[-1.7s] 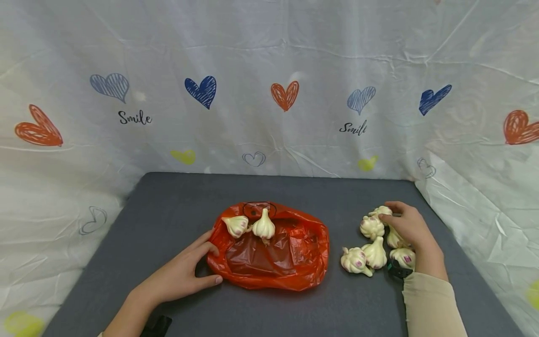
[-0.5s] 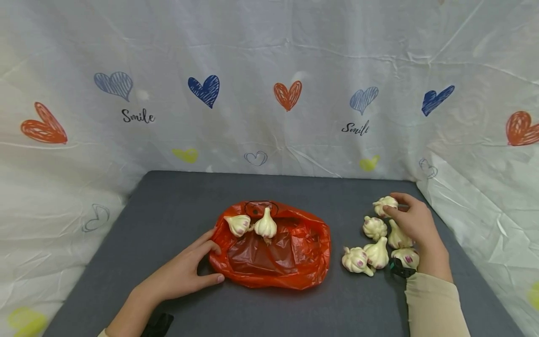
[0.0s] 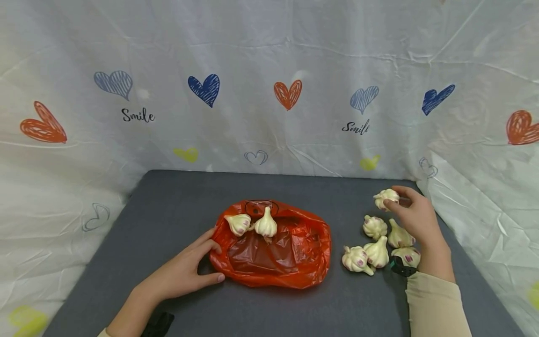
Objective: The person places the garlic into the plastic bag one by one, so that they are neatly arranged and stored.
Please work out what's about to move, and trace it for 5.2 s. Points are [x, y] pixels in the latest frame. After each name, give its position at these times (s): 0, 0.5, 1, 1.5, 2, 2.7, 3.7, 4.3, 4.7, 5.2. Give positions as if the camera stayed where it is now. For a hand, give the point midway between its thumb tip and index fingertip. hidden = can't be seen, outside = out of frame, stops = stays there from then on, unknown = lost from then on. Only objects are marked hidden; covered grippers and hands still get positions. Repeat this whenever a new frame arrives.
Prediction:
white garlic bulb: [387, 198] [382, 194] [377, 190] [364, 187] [351, 189] [336, 189] [313, 194] [296, 203] [288, 210] [283, 216]
right hand: [387, 192] [383, 188] [378, 184] [363, 183] [349, 184] [335, 186] [311, 191] [294, 201] [284, 207] [279, 214]

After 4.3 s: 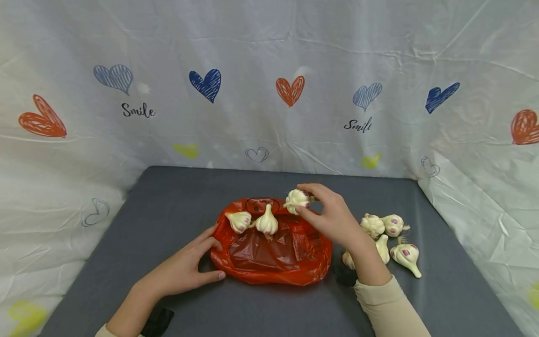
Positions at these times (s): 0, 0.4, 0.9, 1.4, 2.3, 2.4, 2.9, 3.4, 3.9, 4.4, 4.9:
white garlic bulb: [297, 201] [289, 208] [284, 214] [285, 219] [285, 222] stops
right hand: [295, 199] [285, 205] [280, 212] [280, 217] [277, 223] [277, 223] [279, 220] [295, 203] [318, 191] [349, 181] [380, 176]

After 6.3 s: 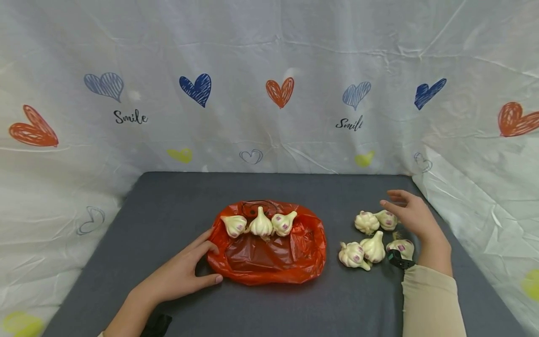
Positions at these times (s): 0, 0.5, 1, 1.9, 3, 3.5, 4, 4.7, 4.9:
long-stemmed white garlic bulb: [387, 220] [387, 220] [387, 219] [386, 217] [380, 203] [374, 197] [362, 195] [342, 198] [335, 200]
right hand: [383, 196] [382, 204] [381, 209] [382, 209] [376, 196] [369, 191] [357, 190] [339, 194] [332, 196]

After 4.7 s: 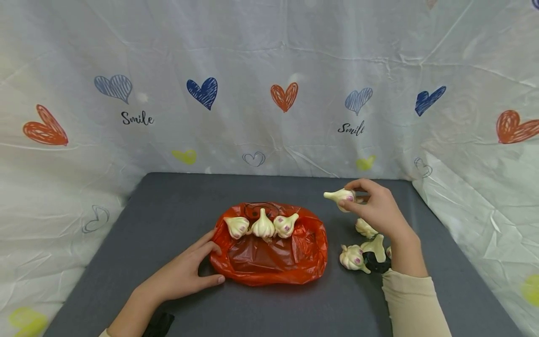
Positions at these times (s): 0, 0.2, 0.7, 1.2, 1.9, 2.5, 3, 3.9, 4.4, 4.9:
long-stemmed white garlic bulb: [344, 199] [337, 201] [321, 208] [309, 215] [302, 222] [303, 224] [305, 227] stops
right hand: [341, 196] [334, 199] [318, 206] [306, 212] [297, 221] [298, 223] [301, 226] [301, 224] [313, 215] [332, 207]

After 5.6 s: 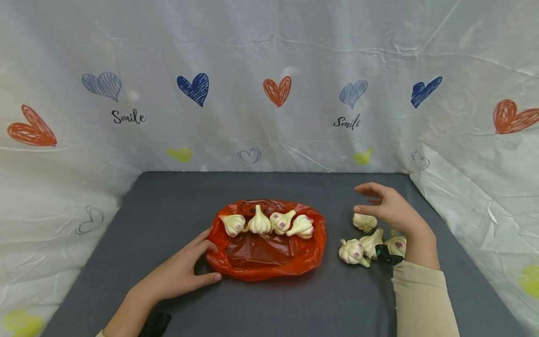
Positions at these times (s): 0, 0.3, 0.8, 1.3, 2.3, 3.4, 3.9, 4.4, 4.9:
white garlic bulb: [365, 221] [365, 221] [365, 221] [364, 219] [363, 219] [361, 212] [361, 209] [360, 205] [349, 205]
right hand: [353, 199] [359, 200] [361, 206] [359, 211] [355, 216] [357, 209] [358, 205] [356, 201] [345, 200]

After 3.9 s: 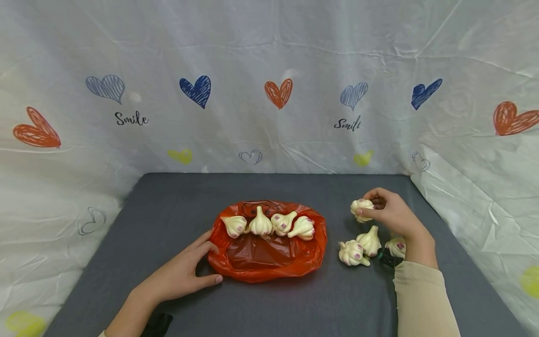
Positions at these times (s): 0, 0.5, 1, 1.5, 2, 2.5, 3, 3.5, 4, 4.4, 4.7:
white garlic bulb: [362, 210] [361, 206] [350, 205] [343, 206] [331, 206] [320, 204] [313, 200] [308, 200] [297, 202] [283, 200] [274, 199]
right hand: [359, 206] [357, 202] [346, 201] [339, 203] [327, 205] [317, 203] [311, 198] [305, 199] [294, 202] [281, 202] [272, 203]

